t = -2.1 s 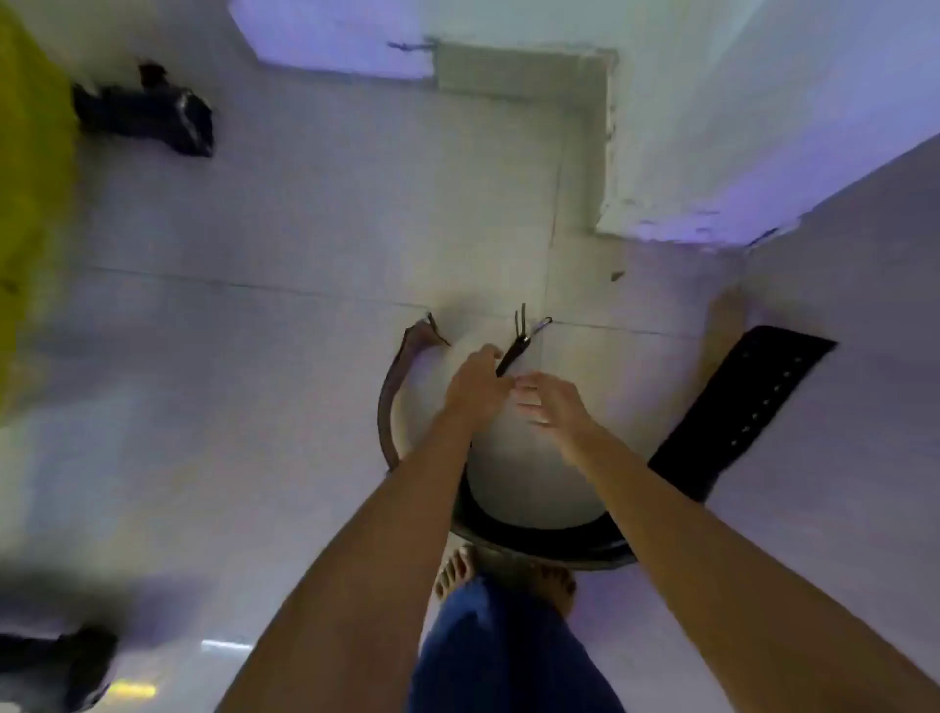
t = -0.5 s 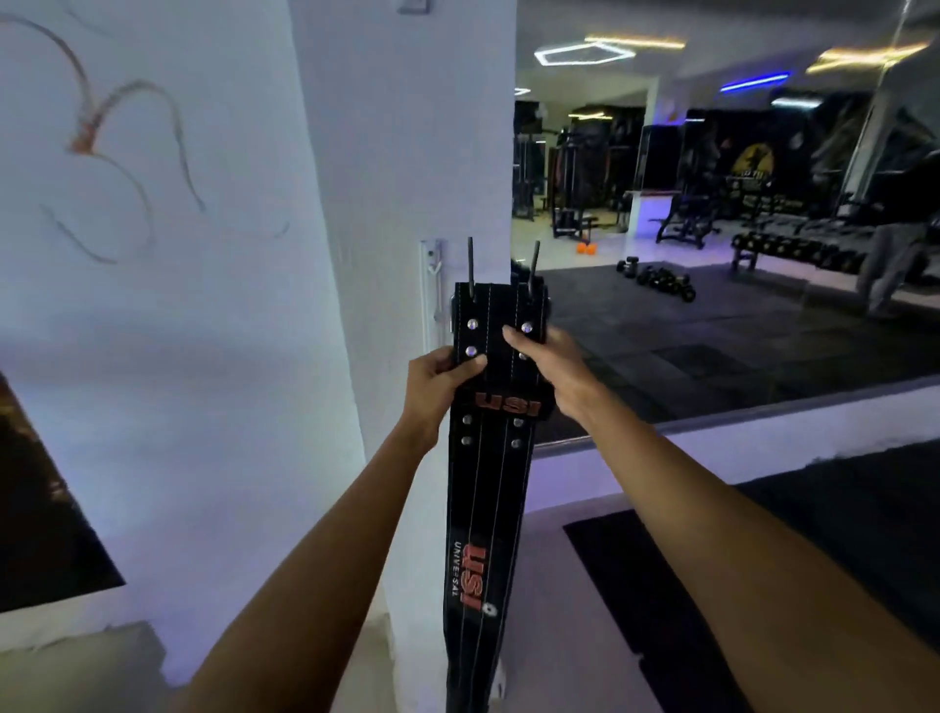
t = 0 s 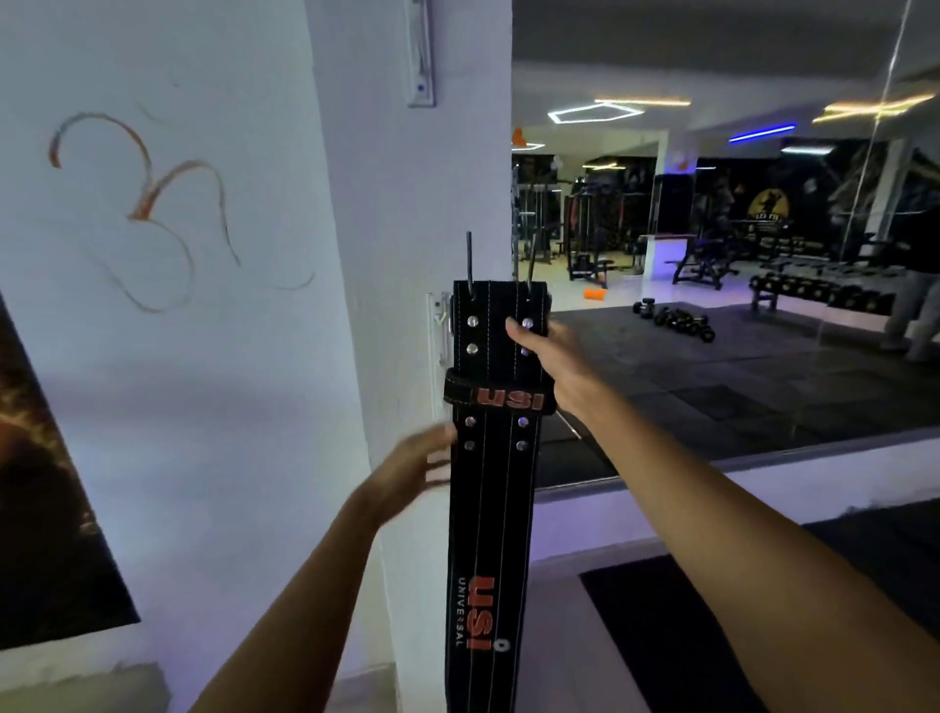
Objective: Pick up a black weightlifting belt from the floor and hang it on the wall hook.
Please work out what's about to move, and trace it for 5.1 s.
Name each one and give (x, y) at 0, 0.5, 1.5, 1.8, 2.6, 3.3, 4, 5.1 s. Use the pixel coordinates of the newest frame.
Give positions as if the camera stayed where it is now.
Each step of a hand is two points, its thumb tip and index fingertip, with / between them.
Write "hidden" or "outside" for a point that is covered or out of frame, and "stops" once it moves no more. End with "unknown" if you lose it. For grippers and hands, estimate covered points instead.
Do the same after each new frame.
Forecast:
black USI weightlifting belt: (486, 573) (467, 567) (482, 520) (471, 500) (432, 392) (439, 265) (430, 262) (459, 280)
left hand: (463, 431)/(478, 438) (452, 335)/(454, 338) (424, 295)/(434, 290) (405, 245)/(404, 242) (350, 75)/(379, 88) outside outside/(395, 7) outside/(382, 33)
right hand: (502, 323)/(504, 326) (499, 402)/(490, 398) (463, 345)/(454, 338) (451, 328)/(437, 327) (458, 102)/(451, 80) outside outside outside/(440, 49)

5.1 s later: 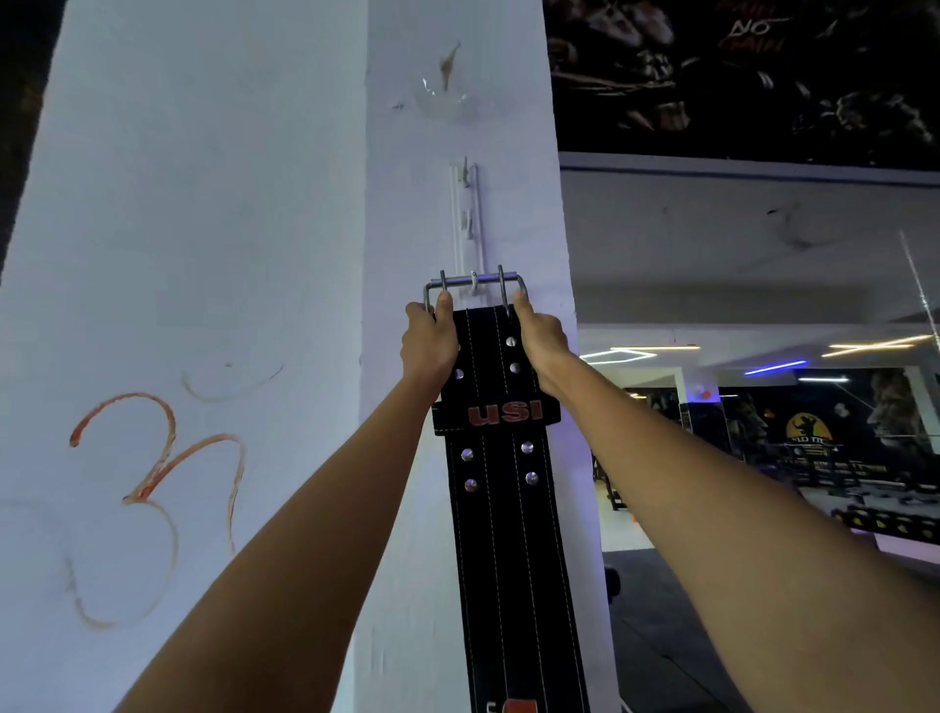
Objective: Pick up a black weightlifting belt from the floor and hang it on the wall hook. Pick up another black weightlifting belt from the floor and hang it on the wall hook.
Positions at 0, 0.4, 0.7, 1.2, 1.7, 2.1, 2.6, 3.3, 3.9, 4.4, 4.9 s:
black USI weightlifting belt: (511, 559) outside stops
left hand: (442, 292)/(439, 319) (419, 323)/(417, 343) (379, 551)/(385, 559) unknown
right hand: (513, 284)/(501, 329) (576, 366)/(572, 390) (606, 559)/(592, 590) unknown

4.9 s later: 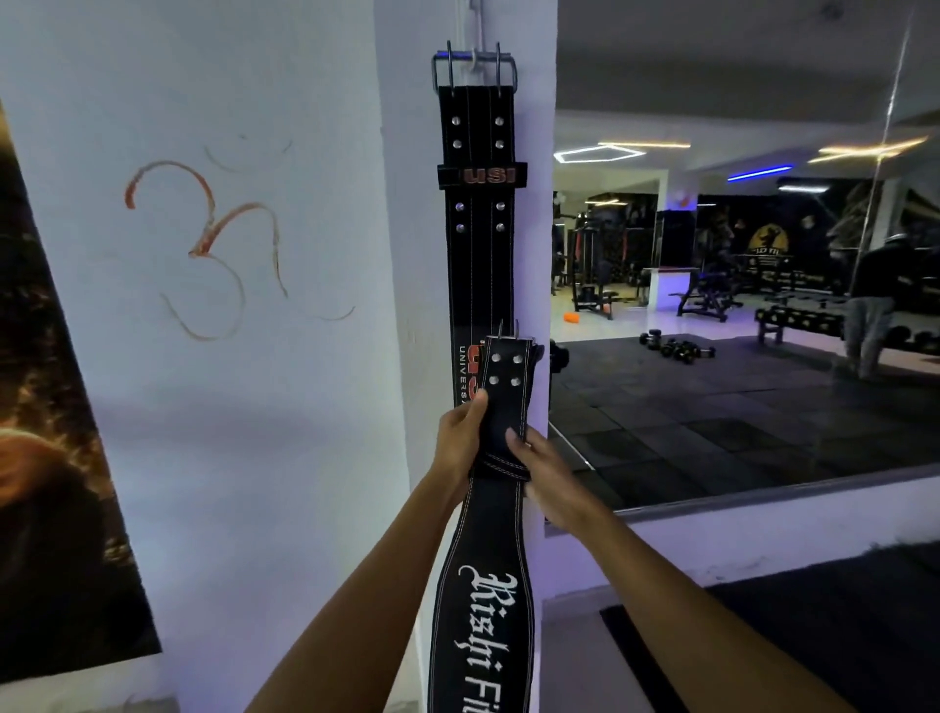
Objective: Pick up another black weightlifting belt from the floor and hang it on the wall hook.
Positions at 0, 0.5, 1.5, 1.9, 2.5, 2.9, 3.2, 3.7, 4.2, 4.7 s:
black Rishi Fitness weightlifting belt: (485, 610) (509, 596) (499, 558) (506, 536) (481, 469) (468, 338) (478, 257) (497, 208) (490, 200) (491, 191)
left hand: (488, 393)/(509, 408) (487, 404)/(496, 406) (473, 309)/(486, 300) (485, 310)/(468, 301) (471, 228)/(466, 231) (465, 95)/(459, 93) (464, 11)/outside outside outside outside
right hand: (503, 432)/(485, 419) (491, 472)/(486, 466) (509, 333)/(542, 303) (499, 312)/(509, 292) (482, 236)/(488, 221) (473, 79)/(475, 78) outside outside outside outside/(496, 6)

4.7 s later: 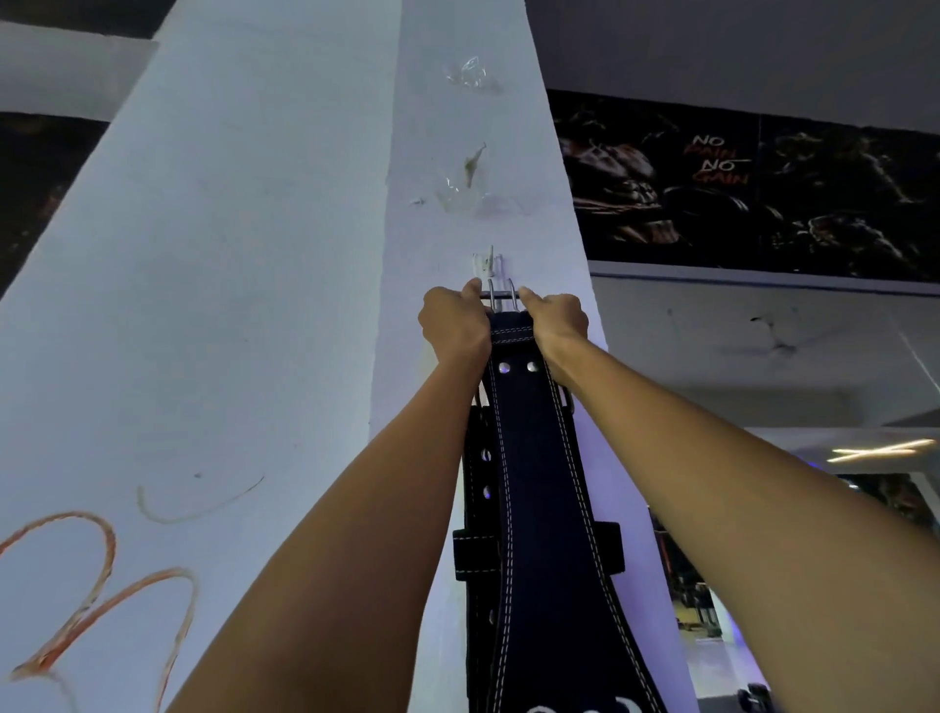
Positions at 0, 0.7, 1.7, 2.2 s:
black Rishi Fitness weightlifting belt: (555, 573) (547, 585) (568, 700) outside
left hand: (472, 278)/(478, 305) (482, 293)/(474, 334) (487, 362)/(478, 328) (521, 561)/(483, 487)
right hand: (525, 287)/(531, 319) (512, 294)/(524, 330) (527, 359)/(542, 328) (564, 582)/(574, 501)

